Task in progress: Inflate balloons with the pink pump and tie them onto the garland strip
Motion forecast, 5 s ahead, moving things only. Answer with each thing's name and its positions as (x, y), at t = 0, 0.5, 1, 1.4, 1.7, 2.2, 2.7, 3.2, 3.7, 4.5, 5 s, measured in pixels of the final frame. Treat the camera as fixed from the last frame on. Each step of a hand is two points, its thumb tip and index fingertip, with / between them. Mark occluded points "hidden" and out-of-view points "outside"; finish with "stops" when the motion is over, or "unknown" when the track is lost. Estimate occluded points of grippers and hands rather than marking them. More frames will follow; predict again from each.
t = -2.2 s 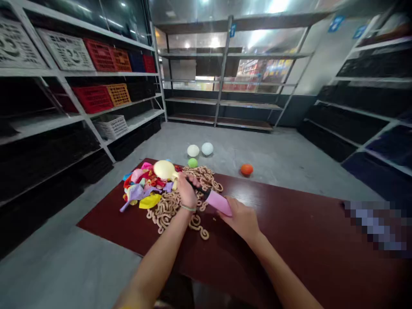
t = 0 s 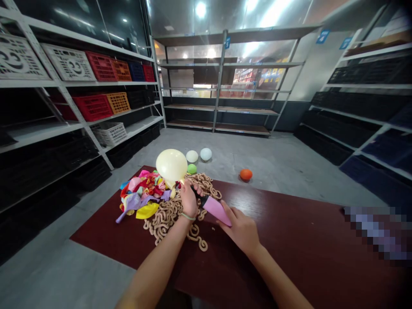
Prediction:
pink hand pump: (216, 209) (220, 206) (221, 208) (213, 209) (228, 207) (218, 208) (217, 208) (227, 206) (235, 204) (232, 204) (227, 206)
cream balloon: (171, 165) (149, 179) (151, 171) (162, 170) (143, 174) (157, 171) (161, 167) (143, 180) (144, 177) (143, 177) (146, 175)
left hand: (190, 178)/(192, 186) (172, 173)/(176, 181) (173, 175)/(175, 180) (185, 177)/(187, 184) (168, 174)/(171, 181) (182, 178)/(184, 184) (186, 178)/(189, 185) (174, 177)/(178, 184) (172, 175)/(176, 182) (172, 176)/(176, 182) (176, 177)/(179, 183)
right hand: (220, 218)/(221, 202) (228, 215)/(226, 200) (229, 218)/(227, 202) (219, 221)/(219, 202) (235, 216)/(232, 201) (224, 219)/(224, 202) (221, 216)/(224, 198) (234, 213)/(236, 200) (243, 210)/(242, 197) (239, 210)/(237, 197) (235, 212)/(233, 198)

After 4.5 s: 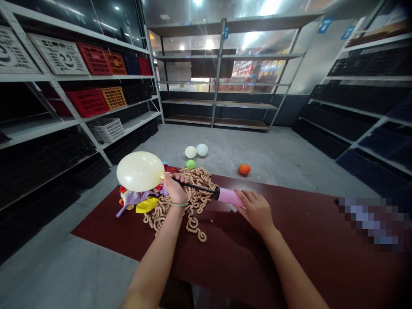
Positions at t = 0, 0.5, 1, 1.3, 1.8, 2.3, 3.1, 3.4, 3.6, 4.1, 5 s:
pink hand pump: (229, 197) (225, 199) (213, 200) (229, 196) (215, 200) (215, 201) (213, 201) (225, 199) (220, 201) (223, 201) (227, 199)
cream balloon: (140, 172) (143, 170) (152, 162) (138, 169) (151, 159) (146, 165) (149, 169) (143, 164) (139, 165) (144, 167) (128, 171)
left hand: (170, 171)/(174, 177) (174, 172)/(177, 177) (184, 173)/(188, 180) (168, 170)/(171, 177) (180, 171)/(184, 177) (181, 171)/(185, 178) (185, 174)/(188, 181) (173, 171)/(176, 176) (171, 171)/(174, 177) (174, 172)/(178, 177) (166, 172)/(170, 178)
right hand: (237, 203)/(235, 190) (232, 205)/(231, 191) (217, 209)/(219, 193) (236, 203)/(234, 190) (221, 209)/(222, 193) (219, 209)/(222, 193) (218, 210)/(220, 194) (232, 207)/(231, 193) (227, 207)/(228, 193) (230, 209)/(229, 194) (235, 205)/(233, 191)

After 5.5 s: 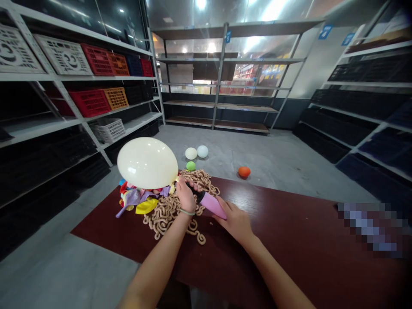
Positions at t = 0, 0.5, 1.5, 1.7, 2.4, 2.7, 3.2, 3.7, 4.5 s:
pink hand pump: (212, 204) (213, 210) (209, 220) stops
cream balloon: (147, 163) (125, 157) (214, 166) (220, 166) (224, 154) (210, 153) (152, 158) (171, 154) (242, 200)
left hand: (184, 176)/(188, 182) (165, 167)/(167, 176) (208, 199)/(201, 206) (206, 201)/(198, 210) (191, 185)/(191, 192) (190, 183)/(188, 188) (156, 178)/(157, 181) (164, 179)/(164, 181) (201, 189)/(201, 192)
right hand: (215, 214)/(217, 197) (219, 218)/(216, 202) (205, 194)/(186, 190) (207, 191)/(194, 186) (207, 186)/(190, 183) (200, 185)/(180, 179) (191, 191)/(186, 190) (191, 189)/(189, 191) (238, 132)/(242, 131)

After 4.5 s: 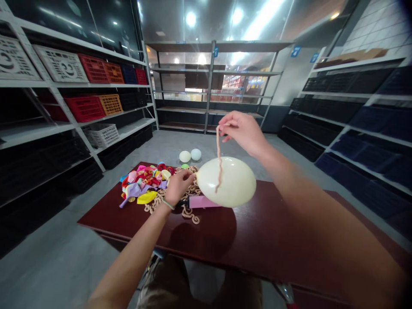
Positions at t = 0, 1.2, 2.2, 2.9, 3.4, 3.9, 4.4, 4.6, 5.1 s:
cream balloon: (227, 182) (220, 159) (201, 152) (224, 187) (224, 184) (212, 177) (204, 164) (204, 167) (209, 172)
beige tie string: (220, 159) (201, 166) (199, 172) (215, 167) (215, 160) (211, 166) (210, 173) stops
left hand: (195, 175)/(195, 178) (193, 167)/(192, 172) (190, 170)/(189, 175) (211, 178)/(210, 182) (205, 165)/(205, 167) (205, 172)/(202, 173) (206, 181)/(208, 175) (206, 181)/(206, 179) (203, 176)/(203, 183)
right hand: (218, 126)/(221, 125) (211, 167)/(203, 165) (208, 170)/(206, 172) (220, 153)/(217, 155) (228, 150)/(225, 151) (223, 156)/(220, 157) (216, 164)/(212, 163) (216, 164)/(212, 165) (214, 168)/(212, 164)

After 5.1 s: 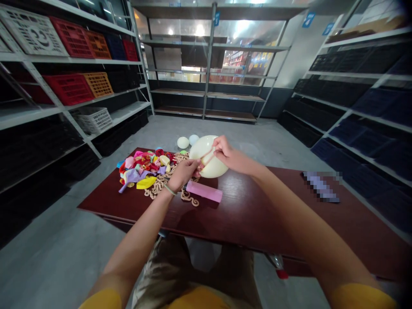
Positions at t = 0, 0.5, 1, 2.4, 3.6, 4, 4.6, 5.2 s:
cream balloon: (209, 156) (228, 172) (232, 173) (220, 168) (218, 169) (207, 165) (211, 166) (206, 164)
beige tie string: (207, 156) (204, 164) (203, 171) (203, 169) (201, 168) (203, 167) (205, 166) (208, 167)
left hand: (203, 161)/(203, 168) (210, 171)/(205, 180) (202, 167)/(203, 176) (203, 170)/(201, 174) (199, 163)/(196, 166) (202, 167)/(200, 170) (203, 166)/(201, 169) (201, 167)/(200, 172)
right hand: (215, 152)/(212, 148) (196, 155)/(194, 155) (207, 164)/(205, 168) (207, 162)/(205, 165) (208, 166)/(206, 167) (206, 166)/(206, 166) (216, 163)/(214, 165) (222, 165)/(219, 165)

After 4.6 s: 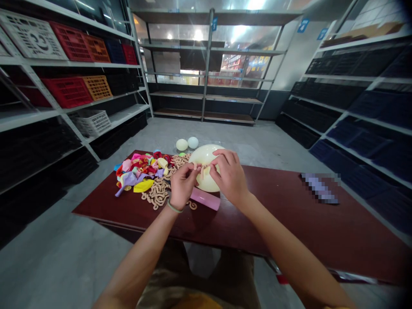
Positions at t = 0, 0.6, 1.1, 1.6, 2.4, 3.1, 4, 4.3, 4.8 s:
cream balloon: (209, 168) (204, 167) (216, 143) (220, 140) (233, 83) (233, 83) hidden hidden hidden
beige tie string: (202, 169) (205, 170) (204, 166) (213, 172) (224, 109) (224, 109) hidden hidden hidden
yellow uninflated balloon: (144, 185) (144, 185) (144, 185) (144, 185) (144, 185) (144, 185) (144, 181) (159, 174) (204, 168)
left hand: (200, 168)/(198, 172) (198, 170)/(197, 175) (199, 166)/(199, 171) (212, 172)/(212, 173) (200, 140)/(200, 134) (175, 161)/(179, 160) (142, 180)/(145, 177) (159, 175)/(161, 173) (201, 161)/(202, 161)
right hand: (213, 165)/(211, 168) (219, 168)/(216, 167) (221, 164)/(239, 148) (228, 158)/(250, 146) unknown

